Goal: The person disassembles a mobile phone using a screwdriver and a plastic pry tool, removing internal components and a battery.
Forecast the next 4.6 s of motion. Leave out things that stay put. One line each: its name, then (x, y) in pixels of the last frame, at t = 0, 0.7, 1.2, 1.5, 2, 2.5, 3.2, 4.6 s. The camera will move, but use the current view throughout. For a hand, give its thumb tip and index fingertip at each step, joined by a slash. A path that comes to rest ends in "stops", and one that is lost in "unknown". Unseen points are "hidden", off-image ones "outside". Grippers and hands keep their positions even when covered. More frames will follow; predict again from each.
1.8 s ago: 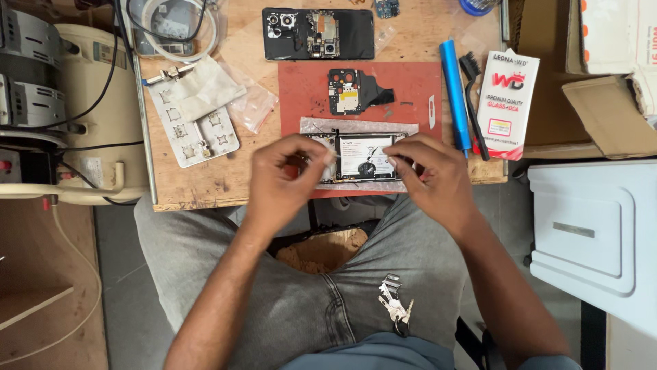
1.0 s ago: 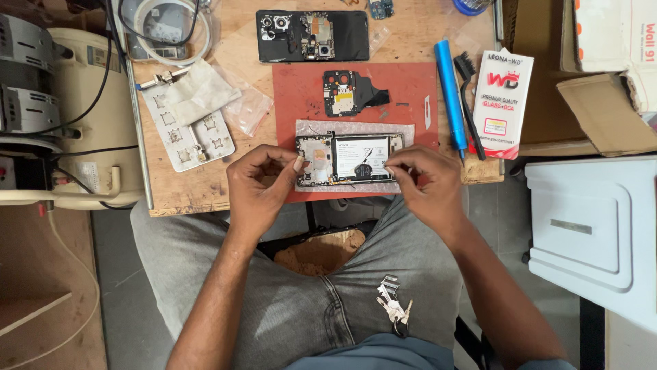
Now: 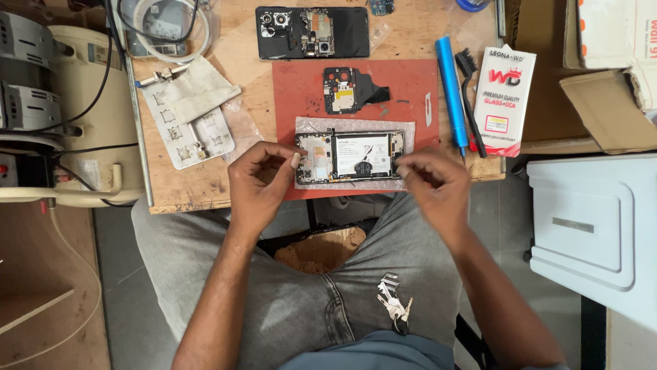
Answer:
right hand: (402, 169)/(400, 158) (356, 191)/(362, 185) (365, 197)/(364, 198) (368, 198)/(363, 204) (389, 155)/(392, 155) (392, 150)/(398, 143) (407, 160)/(404, 152) (359, 193)/(357, 187)

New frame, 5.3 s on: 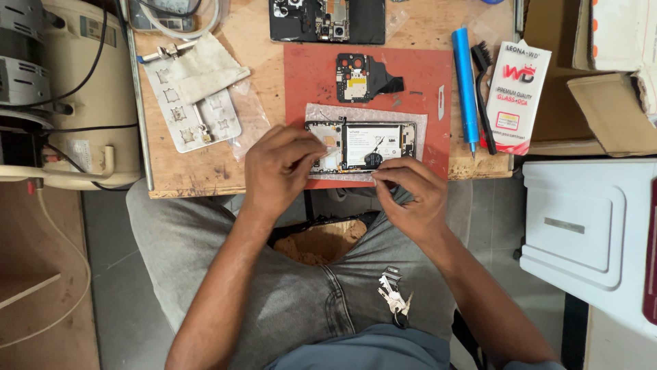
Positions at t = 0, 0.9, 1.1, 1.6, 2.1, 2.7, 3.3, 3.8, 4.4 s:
left hand: (317, 155)/(321, 147) (327, 183)/(320, 114) (324, 179)/(316, 120) (324, 176)/(315, 126) (324, 179)/(314, 127) (324, 178)/(314, 128) (324, 179)/(314, 128) (325, 178)/(315, 129) (324, 177)/(313, 133)
right hand: (378, 180)/(376, 172) (369, 182)/(372, 178) (368, 181)/(371, 179) (365, 178)/(366, 176) (361, 176)/(366, 176) (363, 176)/(368, 171) (359, 180)/(364, 174) (365, 181)/(368, 175) (365, 183)/(368, 176)

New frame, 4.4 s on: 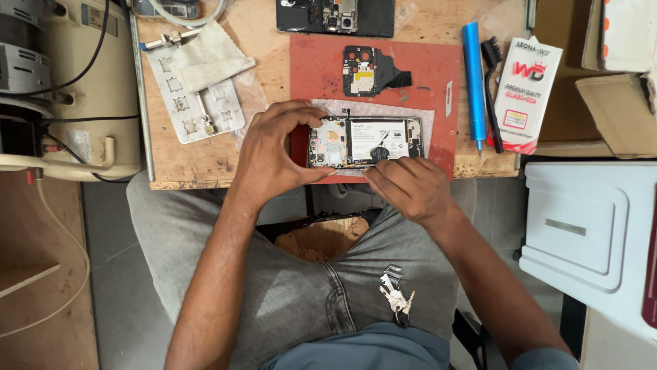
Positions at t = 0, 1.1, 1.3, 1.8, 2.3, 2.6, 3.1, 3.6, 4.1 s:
black cleaning brush: (488, 92) (488, 92) (488, 92) (488, 92) (488, 92) (488, 92) (501, 73) (408, 164) (413, 167)
left hand: (328, 170)/(317, 126) (326, 163)/(307, 135) (325, 165)/(307, 136) (325, 169)/(305, 138) (326, 163)/(304, 141) (324, 157)/(299, 138) (323, 149)/(303, 136) (328, 149)/(307, 135) (331, 150)/(307, 134)
right hand: (369, 177)/(372, 171) (466, 136)/(470, 130) (449, 133)/(445, 124) (384, 126)/(389, 119) (384, 101)/(382, 95) (514, 67)/(514, 58) (509, 77)/(509, 80) (428, 179)/(389, 147) (433, 185)/(392, 151)

